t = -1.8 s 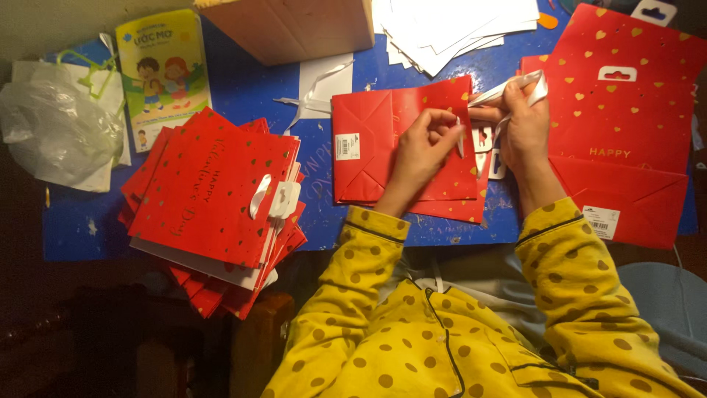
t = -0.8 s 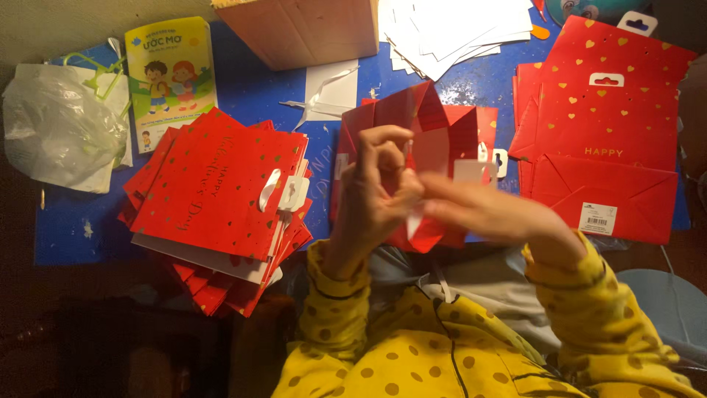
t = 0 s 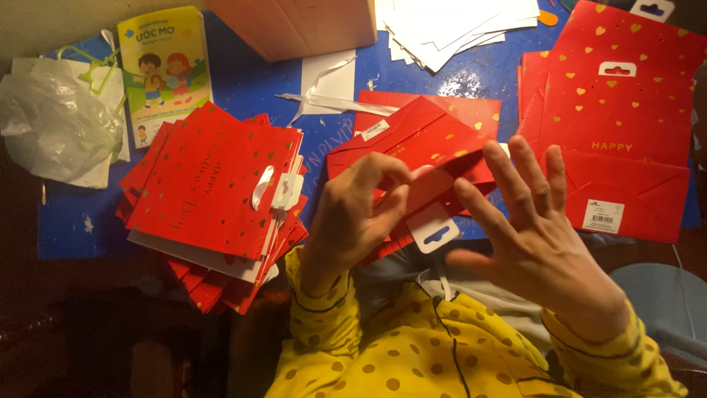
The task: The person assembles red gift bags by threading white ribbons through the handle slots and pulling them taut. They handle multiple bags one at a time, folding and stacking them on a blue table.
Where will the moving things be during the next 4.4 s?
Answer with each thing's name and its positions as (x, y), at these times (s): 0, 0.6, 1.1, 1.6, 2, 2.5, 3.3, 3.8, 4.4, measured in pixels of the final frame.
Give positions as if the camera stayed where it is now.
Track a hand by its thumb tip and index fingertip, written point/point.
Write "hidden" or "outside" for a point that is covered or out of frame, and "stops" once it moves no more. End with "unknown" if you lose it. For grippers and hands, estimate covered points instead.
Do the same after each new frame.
red gift bag with gold hearts: (411, 166) (454, 119) (376, 182) (384, 185) (401, 161) (398, 162) (392, 157) (393, 154) (398, 154)
white satin ribbon: (353, 106) (353, 106) (353, 106) (366, 107) (488, 83) (468, 108) (480, 116) (488, 108) (484, 115)
left hand: (403, 188)/(400, 172) (427, 212)/(424, 209) (461, 202)/(434, 152) (445, 195)/(434, 166) (454, 178)/(458, 152) (444, 186)/(441, 179) (441, 186)/(430, 187) (437, 184)/(429, 185) (431, 193)/(433, 185)
right hand: (443, 256)/(454, 179) (534, 160)/(537, 153) (465, 170)/(453, 178) (458, 119)/(462, 117) (571, 112)/(580, 101) (463, 156)/(458, 142) (486, 153)/(485, 140) (484, 162)/(481, 153) (447, 190)/(450, 187)

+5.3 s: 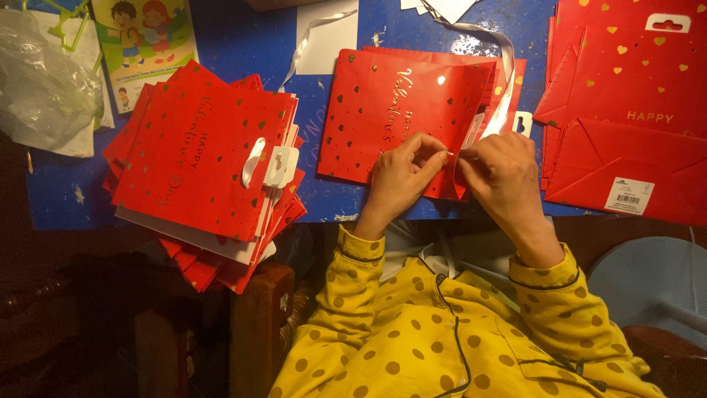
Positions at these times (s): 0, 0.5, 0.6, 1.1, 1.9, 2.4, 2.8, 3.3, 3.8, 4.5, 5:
white satin ribbon: (508, 77) (509, 79) (510, 80) (506, 77) (492, 95) (435, 146) (443, 136) (390, 124) (375, 133) (377, 117) (438, 102)
left hand: (444, 153)/(438, 150) (433, 145)/(429, 142) (439, 150)/(438, 141) (450, 156)/(445, 152) (429, 135)/(426, 150) (375, 125)/(389, 127) (456, 158)/(442, 147) (395, 125)/(404, 126) (409, 129)/(415, 128) (438, 144)/(440, 142) (438, 130)/(440, 116)
right hand: (459, 161)/(465, 157) (466, 165)/(466, 153) (465, 163)/(464, 150) (465, 165)/(465, 147) (461, 156)/(468, 154) (464, 164)/(468, 145) (463, 164)/(464, 141) (467, 164)/(469, 146) stops

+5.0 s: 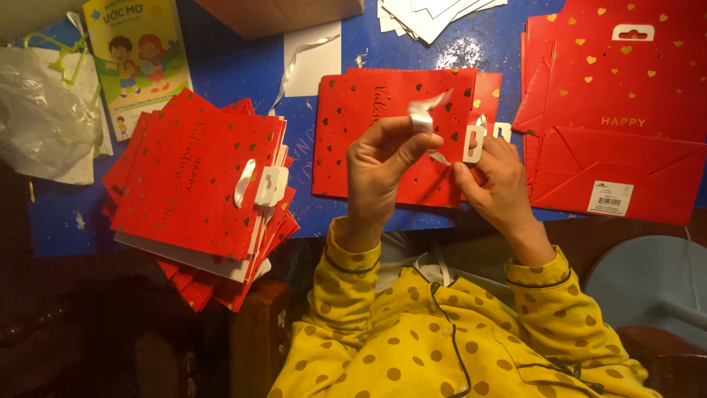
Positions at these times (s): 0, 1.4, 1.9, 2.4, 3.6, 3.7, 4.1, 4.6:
red gift bag with gold hearts: (393, 138) (389, 138) (388, 139) (393, 141) (407, 146) stops
white satin ribbon: (422, 116) (419, 156) (416, 160) (415, 160) (425, 162) (425, 162) (415, 159) (416, 158)
left hand: (423, 142)/(425, 129) (434, 123)/(434, 130) (433, 121)/(428, 122) (444, 121)/(436, 128) (445, 132)/(448, 115) (446, 130)/(448, 115) (442, 126)/(445, 109) (442, 124)/(446, 110)
right hand: (456, 167)/(456, 155) (456, 167)/(461, 134) (459, 169)/(455, 140) (470, 164)/(457, 135) (478, 123)/(483, 125) (503, 109)/(500, 112) (481, 124)/(486, 110) (467, 135)/(468, 120)

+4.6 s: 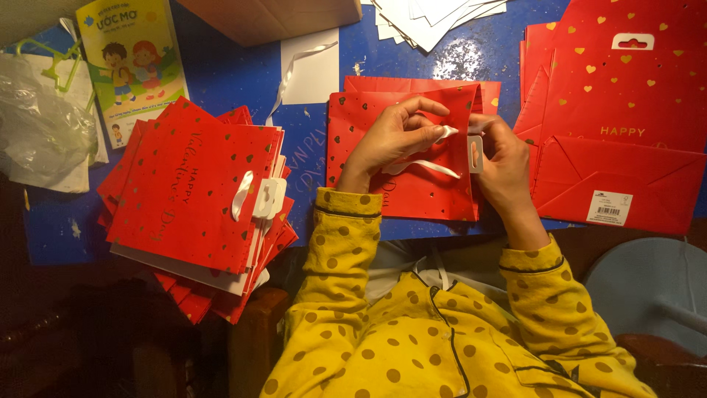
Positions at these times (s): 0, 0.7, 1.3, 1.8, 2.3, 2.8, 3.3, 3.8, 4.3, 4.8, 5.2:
red gift bag with gold hearts: (404, 153) (405, 152) (405, 153) (405, 153) (406, 153) (406, 153) (407, 152) (407, 152) (405, 150) (382, 138) (410, 156)
white satin ribbon: (414, 163) (409, 161) (411, 153) (431, 135) (441, 137) (491, 120) (528, 117) (519, 109) (523, 97) (465, 153) (476, 159)
left hand: (441, 129)/(445, 115) (440, 128)/(444, 112) (436, 120)/(442, 106) (439, 120)/(443, 105) (441, 126)/(447, 111) (442, 130)/(447, 112) (446, 141)/(452, 118) (448, 141)/(453, 120) (496, 175)/(465, 107) (443, 173)/(436, 119) (435, 201)/(430, 152)
right hand: (465, 140)/(467, 125) (473, 131)/(472, 124) (481, 130)/(479, 126) (500, 117)/(490, 119) (503, 118)/(497, 118) (520, 115)/(507, 113) (549, 115)/(529, 113) (557, 120)/(541, 112) (560, 116)/(544, 101) (448, 166)/(445, 162) (431, 173)/(437, 170)

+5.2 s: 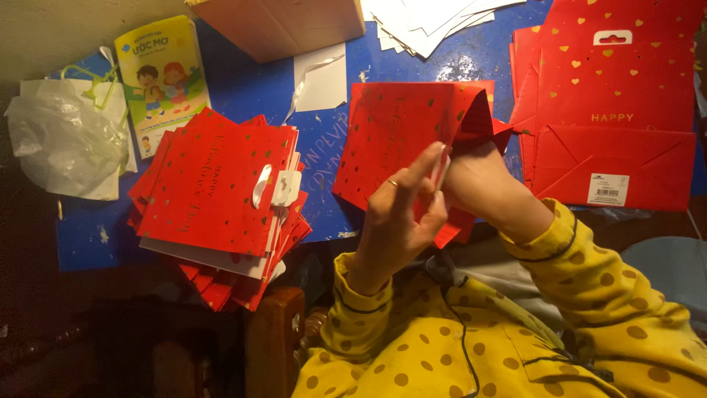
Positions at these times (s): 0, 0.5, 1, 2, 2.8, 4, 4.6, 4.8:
red gift bag with gold hearts: (414, 155) (408, 145) (421, 96) (195, 212) stops
red gift bag with gold hearts: (613, 107) (613, 107) (613, 107) (613, 107) (605, 109) (438, 125) stops
white satin ribbon: (476, 152) (492, 157) (513, 163) (240, 221) stops
white satin ribbon: (302, 80) (302, 80) (302, 80) (302, 80) (302, 80) (293, 108) (379, 141) (406, 143)
left hand: (440, 194)/(432, 143) (461, 185)/(461, 144) (497, 200)/(518, 185) (441, 179)/(438, 155) (538, 188)/(531, 139) (281, 334)/(272, 300) (291, 358)/(298, 336) (317, 390)/(333, 384)
right hand: (436, 175)/(441, 172) (522, 145)/(539, 110) (581, 122)/(587, 97) (474, 170)/(469, 154) (622, 172)/(655, 149) (302, 103)/(288, 85) (414, 134)/(409, 124) (461, 116)/(463, 112)

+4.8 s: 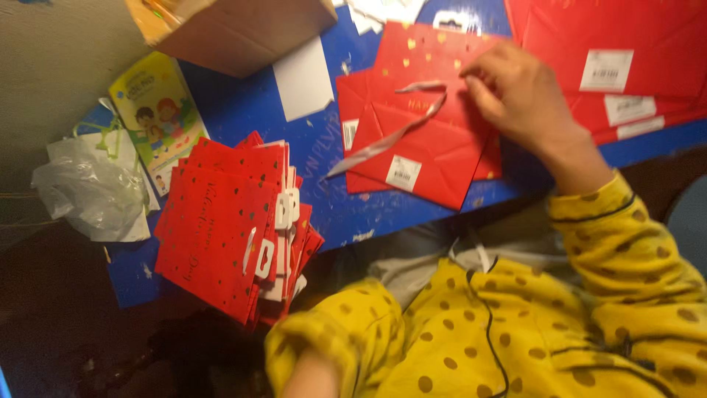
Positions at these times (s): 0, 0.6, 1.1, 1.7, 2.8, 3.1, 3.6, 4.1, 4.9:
red gift bag with gold hearts: (425, 115) (426, 107) (388, 136) (387, 139) (388, 134) (390, 131) (393, 131) stops
red gift bag with gold hearts: (362, 138) (362, 138) (402, 100) (369, 67) stops
white satin ribbon: (411, 124) (456, 85) (532, 87) (617, 82) (608, 100) (611, 100) (601, 105) (591, 99) (560, 83)
left hand: outside/(369, 392) (515, 154)/(494, 110) (435, 189)/(430, 161) (476, 152)/(438, 96) (433, 150)/(431, 131) (432, 153)/(435, 140) (419, 144)/(418, 144) (449, 142)/(446, 138) (451, 134)/(446, 134)
right hand: (465, 82)/(466, 76) outside outside/(584, 4) (482, 80)/(487, 79) (443, 152)/(448, 145) (450, 147)/(452, 141) (457, 148)/(455, 139) (461, 144)/(464, 136) (473, 135)/(469, 127)

